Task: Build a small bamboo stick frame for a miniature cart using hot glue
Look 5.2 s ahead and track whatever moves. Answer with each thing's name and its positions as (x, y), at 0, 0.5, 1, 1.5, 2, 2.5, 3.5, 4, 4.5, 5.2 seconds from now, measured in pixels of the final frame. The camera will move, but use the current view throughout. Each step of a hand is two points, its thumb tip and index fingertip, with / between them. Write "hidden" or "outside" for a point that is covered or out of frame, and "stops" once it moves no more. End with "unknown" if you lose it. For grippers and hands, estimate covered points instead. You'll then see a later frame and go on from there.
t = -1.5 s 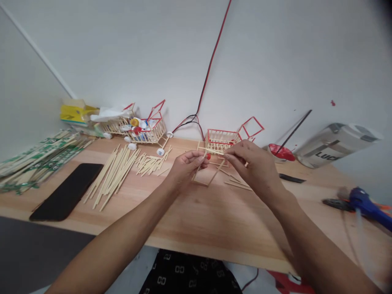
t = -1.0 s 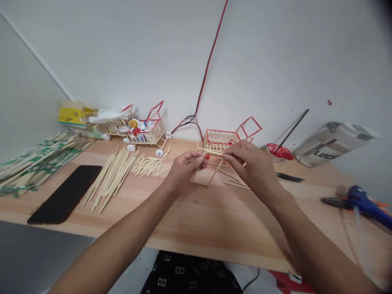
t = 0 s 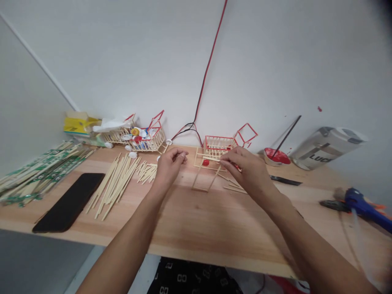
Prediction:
left hand: (186, 154)/(188, 154) (164, 170)/(168, 174) (146, 151)/(144, 157) (179, 147)/(181, 146) (198, 146)/(201, 147) (201, 167)/(199, 165) (202, 165)/(200, 169) (198, 159)/(200, 169) stops
right hand: (223, 161)/(220, 164) (221, 161)/(219, 165) (218, 161)/(216, 163) (216, 160)/(214, 164) stops

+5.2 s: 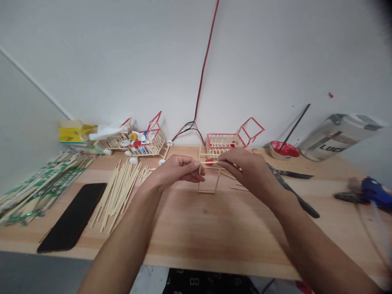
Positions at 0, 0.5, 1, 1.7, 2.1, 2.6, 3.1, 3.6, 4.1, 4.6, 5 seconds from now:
left hand: (201, 164)/(204, 173) (199, 160)/(203, 173) (200, 161)/(204, 173) (201, 159)/(204, 173) (202, 159)/(204, 173) (203, 159)/(205, 174) (203, 159)/(204, 173) (203, 159)/(204, 174) (204, 160)/(204, 174) (196, 152)/(203, 172) (199, 154)/(204, 172)

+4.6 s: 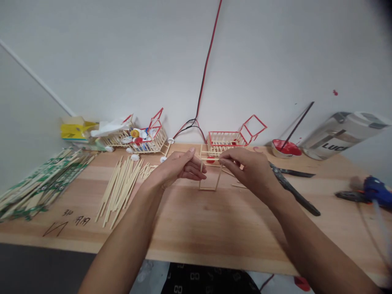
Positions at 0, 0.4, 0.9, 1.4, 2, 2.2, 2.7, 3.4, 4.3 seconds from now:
left hand: (198, 149)/(205, 169) (201, 151)/(205, 169) (203, 154)/(206, 170) (206, 156)/(206, 171) (206, 157)/(206, 171) (206, 157)/(206, 171) (205, 158)/(206, 171) (193, 141)/(204, 169) (195, 154)/(198, 158)

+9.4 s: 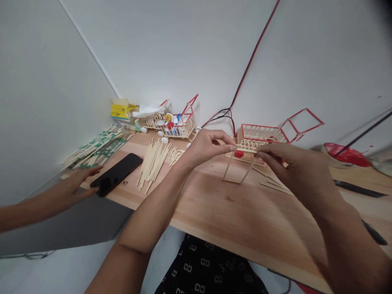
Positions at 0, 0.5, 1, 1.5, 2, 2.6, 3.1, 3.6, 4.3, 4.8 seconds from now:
left hand: (239, 148)/(235, 149) (239, 147)/(235, 149) (238, 147)/(235, 149) (240, 147)/(235, 149) (237, 141)/(236, 144) (243, 147)/(240, 150) (241, 147)/(240, 150) (233, 148)/(238, 144) (242, 158)/(237, 161) (243, 157)/(239, 161)

